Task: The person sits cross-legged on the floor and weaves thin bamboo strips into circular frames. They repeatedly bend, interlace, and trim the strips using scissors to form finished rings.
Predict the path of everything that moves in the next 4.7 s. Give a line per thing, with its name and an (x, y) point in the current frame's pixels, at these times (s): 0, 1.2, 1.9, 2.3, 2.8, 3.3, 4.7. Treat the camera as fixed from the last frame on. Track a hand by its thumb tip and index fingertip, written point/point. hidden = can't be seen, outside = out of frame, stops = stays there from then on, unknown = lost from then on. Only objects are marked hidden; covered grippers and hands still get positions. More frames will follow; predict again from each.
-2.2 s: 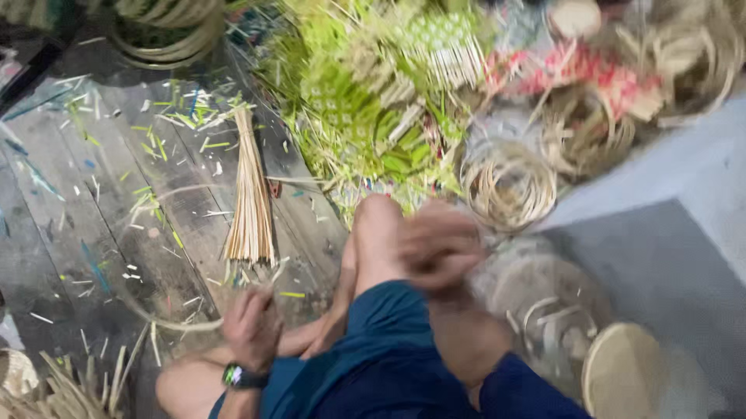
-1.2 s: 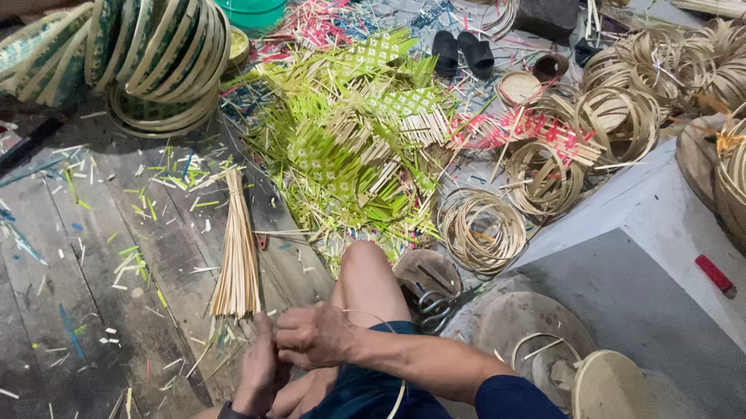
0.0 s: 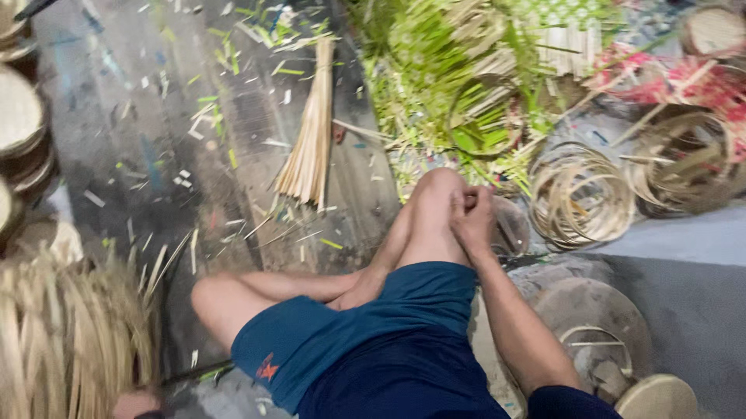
long flexible bamboo strip: hidden (288, 291) (401, 260) (409, 253) (413, 235) (341, 289) (341, 289)
left hand: (155, 354)/(146, 359) (250, 334)/(251, 322) (229, 342)/(227, 332) (247, 322)/(238, 315) (220, 301)/(211, 296) (307, 250)/(320, 252) (340, 264)/(345, 270)
right hand: (454, 193)/(464, 194) (372, 204)/(368, 191) (537, 153)/(550, 135) (529, 151)/(539, 142) (554, 151)/(576, 140) (380, 243)/(349, 239) (369, 264)/(349, 257)

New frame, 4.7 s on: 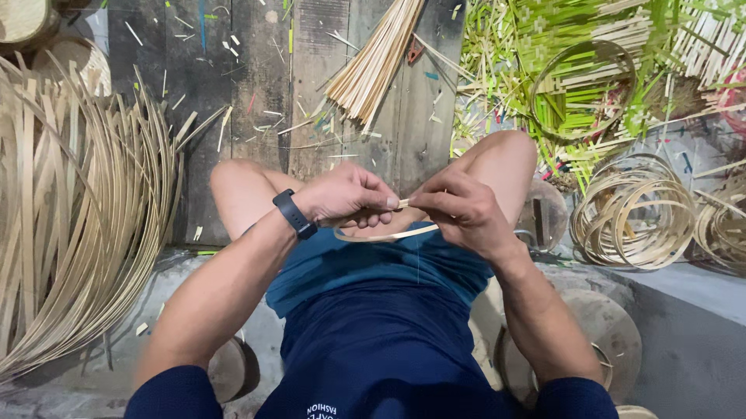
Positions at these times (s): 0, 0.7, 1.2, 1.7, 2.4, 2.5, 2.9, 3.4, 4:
long flexible bamboo strip: (388, 227) (286, 180) (231, 195) (208, 187) (293, 148) (301, 144) (375, 163) (335, 151) (401, 192)
thin bamboo binding strip: hidden hidden (303, 134) (328, 154) (298, 189) (304, 188) (341, 190) (337, 155) (383, 211)
left hand: (393, 201)/(394, 209) (232, 211)/(245, 216) (163, 241)/(178, 240) (150, 232)/(168, 233) (285, 192)/(292, 191) (292, 192)/(300, 191) (334, 202)/(343, 204) (348, 187)/(348, 186) (386, 225)/(395, 232)
right hand: (430, 213)/(415, 198) (377, 114)/(373, 106) (331, 153)/(325, 148) (332, 160)/(332, 159) (310, 190)/(307, 182) (318, 193)/(316, 185) (335, 165)/(337, 162) (344, 168)/(345, 159) (332, 168)/(333, 167)

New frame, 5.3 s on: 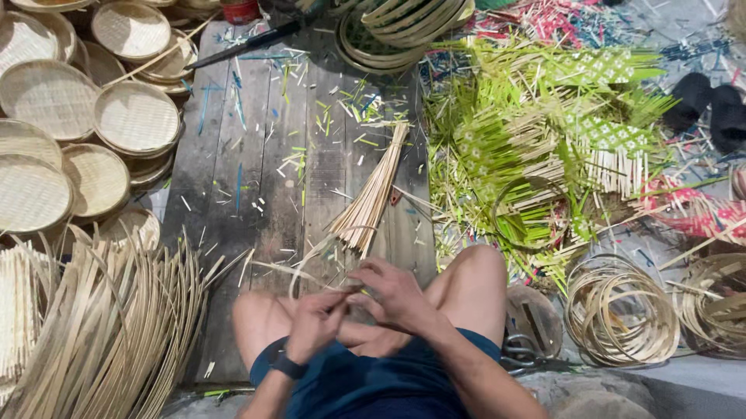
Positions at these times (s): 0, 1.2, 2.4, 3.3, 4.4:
long flexible bamboo strip: (326, 268) (366, 259) (422, 295) (356, 327) (351, 323)
thin bamboo binding strip: (286, 270) hidden (469, 287) hidden hidden
left hand: (344, 301)/(347, 299) (351, 289)/(358, 295) (378, 288)/(375, 278) (364, 294)/(367, 290) (376, 302)/(379, 302)
right hand: (357, 299)/(356, 285) (376, 308)/(372, 304) (378, 282)/(370, 283) (380, 288)/(384, 282) (404, 269)/(403, 281)

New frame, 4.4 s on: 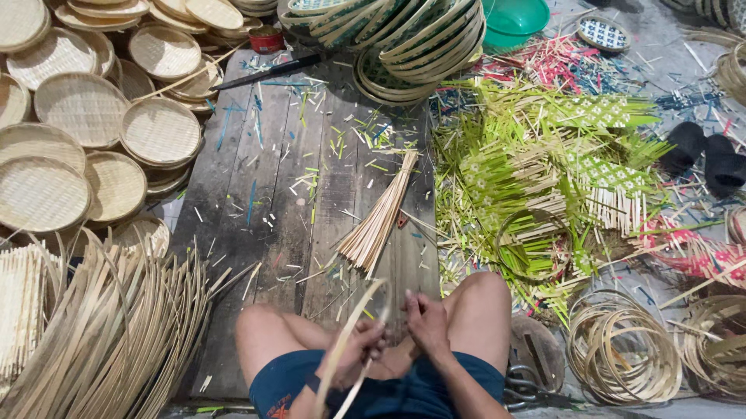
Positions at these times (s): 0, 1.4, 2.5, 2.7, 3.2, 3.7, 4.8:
long flexible bamboo strip: (352, 347) (356, 353) (434, 318) (433, 315) (362, 247) (401, 286) (393, 335)
thin bamboo binding strip: hidden (382, 320) (398, 320) (400, 322) hidden hidden hidden
left hand: (378, 326)/(381, 327) (372, 317)/(377, 330) (392, 304)/(397, 296) (391, 302)/(396, 295) (383, 307)/(388, 303) (362, 298)/(364, 291) (333, 284)/(338, 294)
right hand: (406, 296)/(404, 308) (388, 323)/(387, 318) (394, 352)/(409, 363) (404, 355)/(420, 365) (382, 351)/(389, 348) (396, 302)/(394, 285) (429, 281)/(430, 273)

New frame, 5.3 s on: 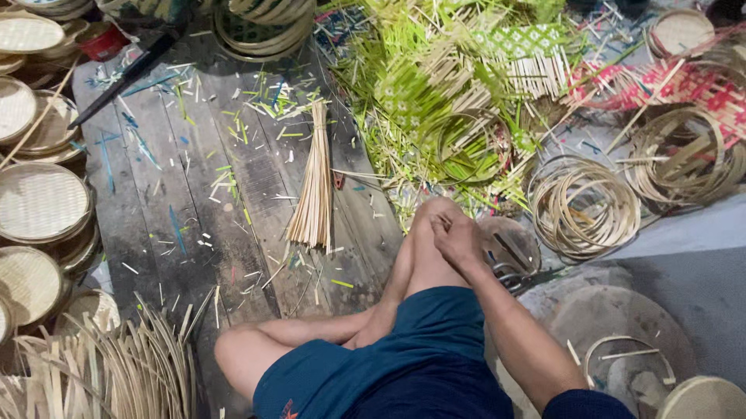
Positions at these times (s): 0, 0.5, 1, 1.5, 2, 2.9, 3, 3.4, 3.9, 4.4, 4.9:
long flexible bamboo strip: hidden hidden (314, 344) (336, 308) (371, 317) (356, 326) (356, 325) (351, 327) (350, 327) (346, 326) (318, 252)
thin bamboo binding strip: (446, 221) (461, 258) (415, 243) (440, 222) (498, 205) (377, 317) (381, 293) (382, 302) (379, 304) (376, 333) (343, 273)
right hand: (436, 218)/(442, 216) (404, 246)/(404, 246) (408, 214)/(388, 213) (413, 216)/(401, 214) (466, 191)/(467, 172) (374, 294)/(353, 286) (368, 296)/(358, 278) (366, 310)/(357, 297) (359, 313)/(351, 300) (358, 319)/(355, 305) (363, 277)/(361, 270)

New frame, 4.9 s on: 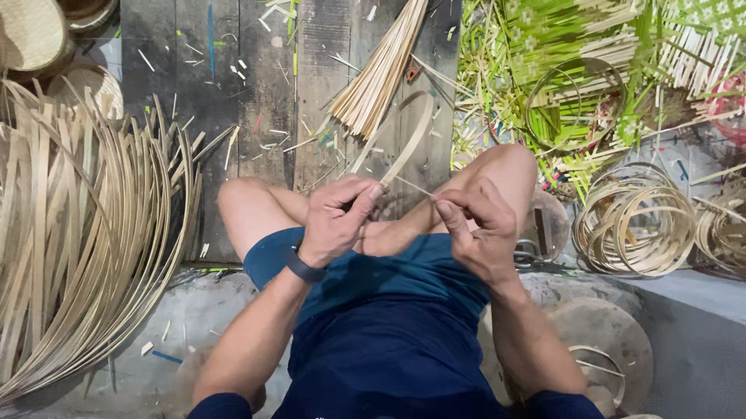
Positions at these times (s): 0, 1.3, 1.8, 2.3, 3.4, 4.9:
long flexible bamboo strip: (394, 145) (386, 170) (429, 196) (333, 169) (372, 140) (461, 137)
thin bamboo binding strip: (416, 187) (387, 179) hidden hidden (377, 213) hidden
left hand: (376, 193)/(382, 189) (390, 204)/(392, 199) (388, 222)/(397, 227) (358, 194)/(364, 189) (379, 170)/(384, 161) (384, 166)/(387, 154)
right hand: (438, 203)/(439, 195) (410, 192)/(417, 174) (413, 190)/(410, 187) (366, 208)/(365, 195) (388, 195)/(382, 188) (394, 150)/(384, 149)

